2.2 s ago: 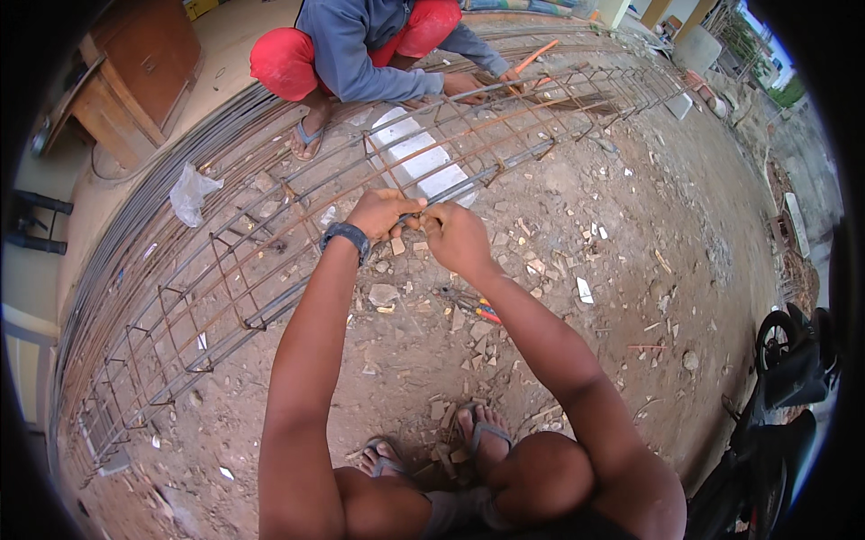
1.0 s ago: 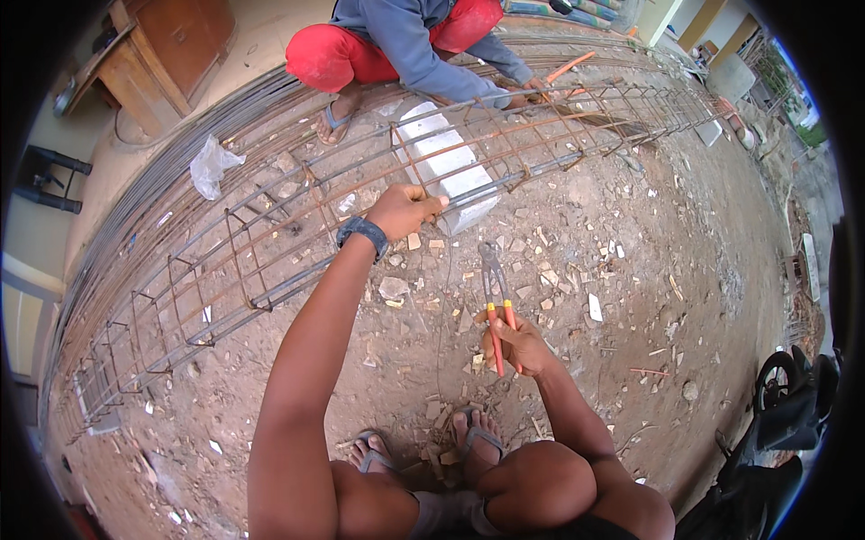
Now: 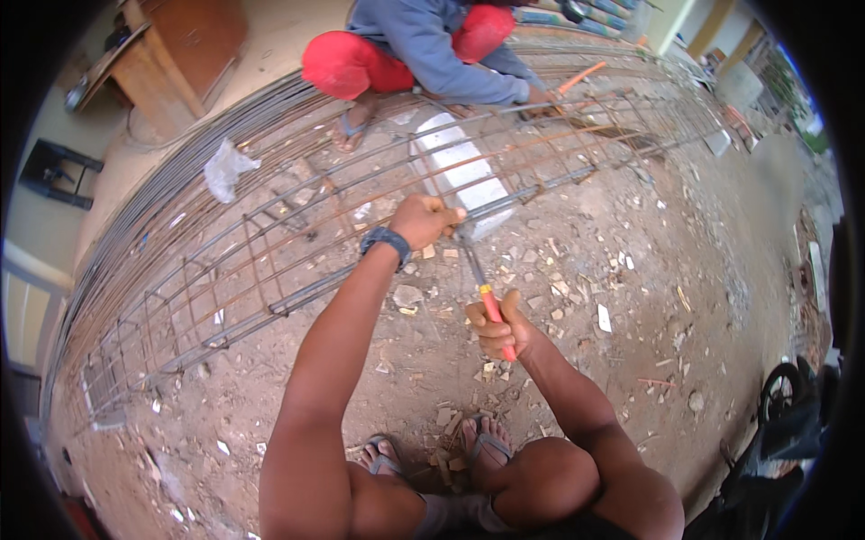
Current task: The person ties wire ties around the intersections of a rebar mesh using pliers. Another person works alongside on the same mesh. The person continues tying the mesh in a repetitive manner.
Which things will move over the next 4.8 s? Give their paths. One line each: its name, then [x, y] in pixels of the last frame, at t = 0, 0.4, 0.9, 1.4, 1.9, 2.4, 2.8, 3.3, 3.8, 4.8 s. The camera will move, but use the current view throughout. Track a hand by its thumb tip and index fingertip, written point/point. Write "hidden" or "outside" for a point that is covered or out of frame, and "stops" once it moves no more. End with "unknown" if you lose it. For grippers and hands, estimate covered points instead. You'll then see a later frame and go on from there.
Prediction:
orange-handled pliers: [485, 289] [509, 273] [486, 281] [485, 284] [471, 296] [471, 317] [460, 298] [475, 320] [488, 313] [488, 313]
thin tie wire: [456, 236] [454, 235] [452, 234] [450, 233] [451, 246] [540, 378] [479, 361] [404, 337] [375, 304] [379, 254]
left hand: [468, 212]/[451, 225] [475, 217]/[462, 228] [466, 209]/[452, 224] [461, 216]/[445, 232] [455, 259]/[444, 265] [473, 233]/[468, 255] [460, 250]/[456, 261] [393, 326]/[389, 343] [364, 297]/[354, 293] [379, 257]/[373, 262]
right hand: [497, 297]/[486, 309] [515, 293]/[520, 281] [489, 309]/[478, 317] [485, 307]/[499, 298] [467, 333]/[477, 320] [492, 321]/[480, 325] [454, 316]/[445, 319] [478, 322]/[481, 315] [388, 311]/[390, 310] [376, 250]/[386, 243]

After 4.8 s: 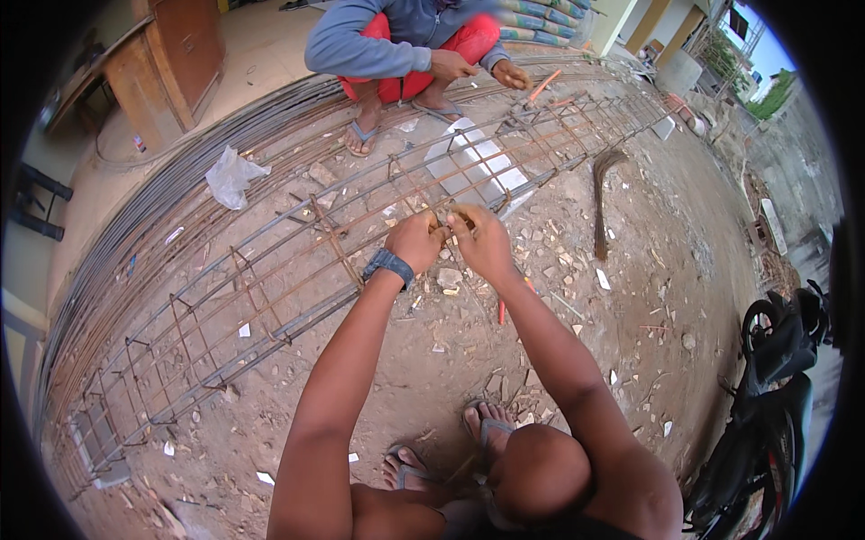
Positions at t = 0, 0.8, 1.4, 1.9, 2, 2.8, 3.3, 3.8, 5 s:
orange-handled pliers: [503, 305] [503, 305] [503, 305] [503, 305] [503, 305] [503, 305] [512, 282] [512, 286] [485, 289]
thin tie wire: [446, 227] [438, 247] [459, 264] [445, 245] [443, 244] [432, 252] [439, 253] [430, 255] [446, 241]
right hand: [450, 220]/[454, 215] [432, 242]/[429, 246] [455, 227]/[455, 228] [452, 238]/[455, 236] [451, 240]/[453, 237] [441, 262]/[438, 273] [496, 291]/[516, 282] [513, 289]/[506, 297] [491, 297]/[492, 306]

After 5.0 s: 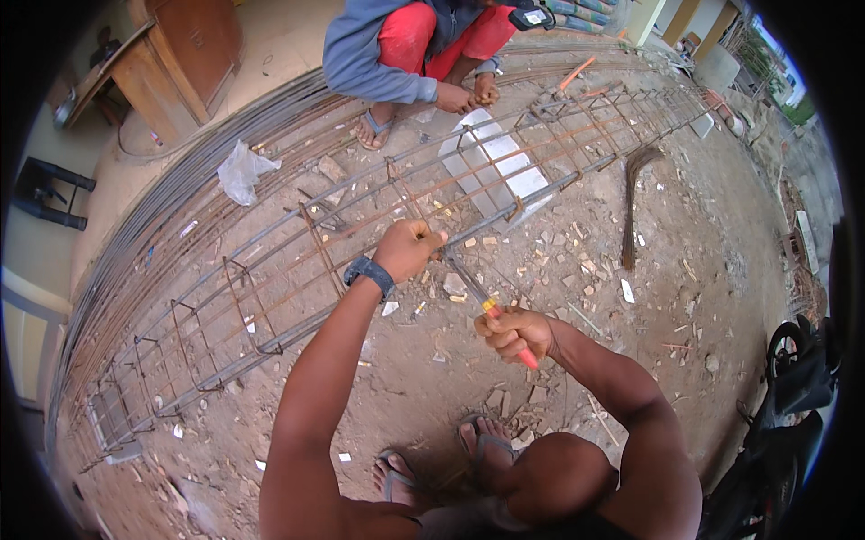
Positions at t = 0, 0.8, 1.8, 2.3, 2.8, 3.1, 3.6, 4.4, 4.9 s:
orange-handled pliers: [488, 305] [498, 292] [483, 308] [487, 314] [497, 291] [490, 319] [480, 378] [472, 408] [466, 429]
thin tie wire: [445, 254] [449, 249] [447, 262] hidden hidden hidden [409, 411] [293, 383] [311, 385]
left hand: [443, 235]/[428, 251] [450, 232]/[437, 242] [454, 259]/[491, 265] [489, 259]/[486, 286] [484, 239]/[489, 264] [486, 275]/[484, 294] [368, 360]/[388, 370] [282, 335]/[296, 350] [280, 336]/[287, 334]
right hand: [487, 319]/[490, 327] [511, 328]/[525, 314] [504, 344]/[496, 354] [520, 378]/[516, 381] [501, 321]/[511, 279] [496, 331]/[475, 346] [500, 417]/[508, 413] [263, 343]/[271, 332] [256, 311]/[265, 302]

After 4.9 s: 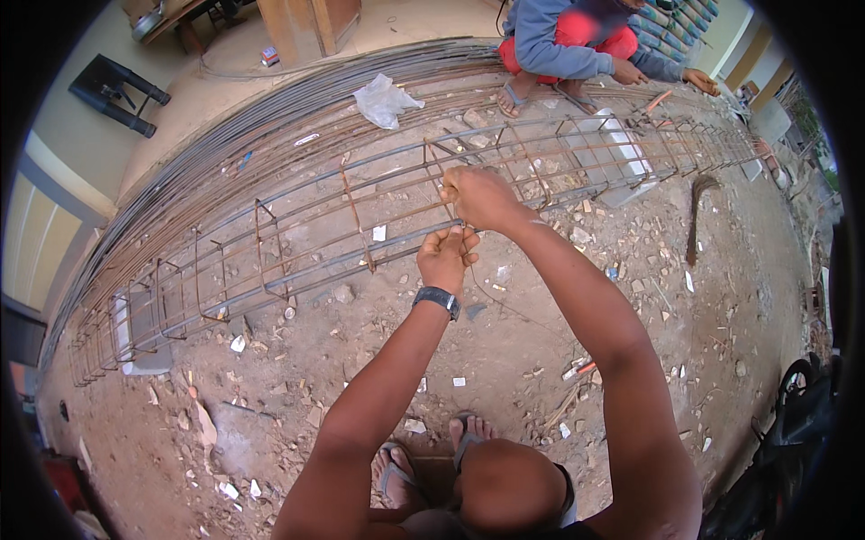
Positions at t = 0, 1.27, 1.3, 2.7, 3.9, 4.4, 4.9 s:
thin tie wire: [476, 281] [468, 270] [468, 270] [470, 262] [492, 306] [461, 237] [461, 231]
left hand: [456, 228]/[459, 229] [454, 220]/[454, 230] [458, 219]/[457, 231] [460, 209]/[457, 225] [458, 210]/[467, 215] [463, 209]/[469, 218] [456, 213]/[463, 224]
right hand: [446, 195]/[454, 191] [483, 229]/[475, 235] [481, 230]/[472, 236] [486, 234]/[479, 237] [467, 207]/[474, 211] [470, 246]/[475, 233] [464, 222]/[461, 230]

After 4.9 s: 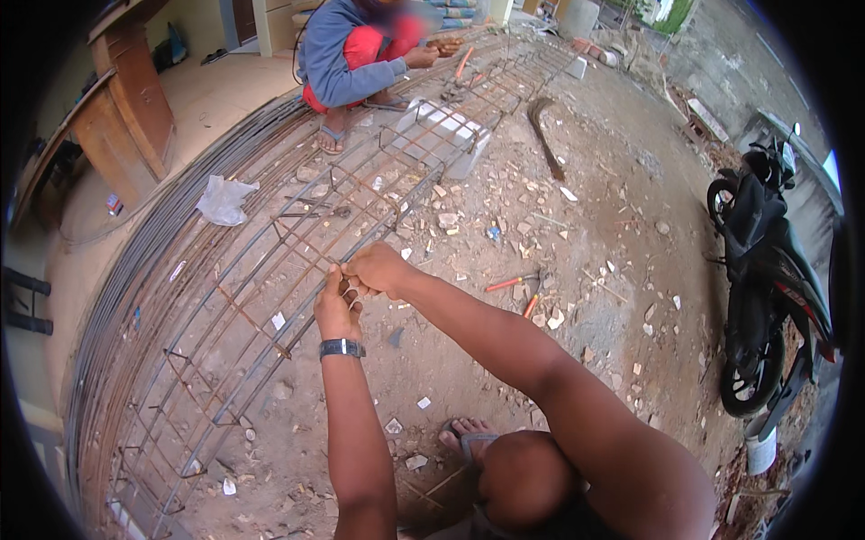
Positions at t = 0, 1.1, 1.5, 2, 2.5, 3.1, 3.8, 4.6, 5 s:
orange-handled pliers: [524, 288] [532, 257] [416, 324] [394, 305] [401, 292] [369, 222] [386, 252] [397, 265] [400, 298]
thin tie wire: [347, 278] [364, 288] [364, 288] [357, 276] [357, 274] [358, 257] [350, 267] [354, 268] [357, 271]
left hand: [335, 265]/[346, 271] [436, 290]/[403, 272] [412, 313]/[380, 314] [386, 279]/[390, 295] [383, 269]/[398, 285] [360, 255]/[384, 262] [356, 246]/[351, 269] [350, 248]/[347, 268] [365, 245]/[358, 265]
right hand: [345, 269]/[347, 277] [521, 265]/[523, 249] [434, 330]/[413, 312] [406, 306]/[402, 306] [433, 335]/[423, 285] [388, 204]/[378, 189] [424, 243]/[403, 222] [408, 275]/[440, 271] [411, 290]/[434, 316]

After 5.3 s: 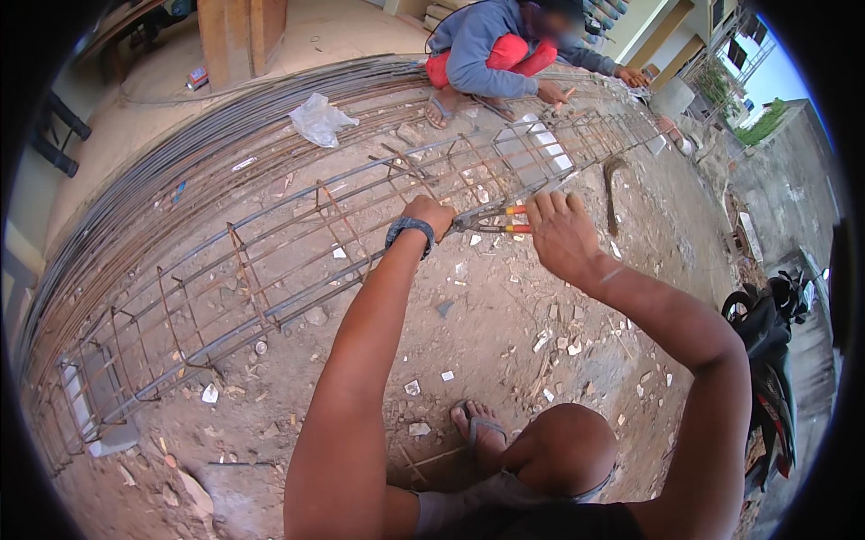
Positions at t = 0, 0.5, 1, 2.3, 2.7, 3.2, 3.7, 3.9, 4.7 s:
orange-handled pliers: [507, 219] [496, 269] [500, 252] [438, 362] [406, 399] stops
thin tie wire: [510, 277] [574, 344] hidden [379, 323] [378, 305] [378, 281] [376, 305] [379, 305] [383, 308]
left hand: [452, 214]/[439, 232] [453, 209]/[438, 219] [358, 253]/[342, 270] [408, 266]/[389, 255] [368, 242]/[366, 243] [373, 265]/[367, 267] [370, 271]/[360, 267] [368, 265]/[358, 267] [372, 245]/[364, 264]
right hand: [536, 233]/[536, 210] [504, 268]/[507, 298] [512, 269]/[523, 260] [447, 367]/[461, 369] [417, 357]/[410, 345] [386, 287]/[383, 282] [359, 228]/[365, 232] [375, 244]/[380, 245] [386, 262]/[380, 272]

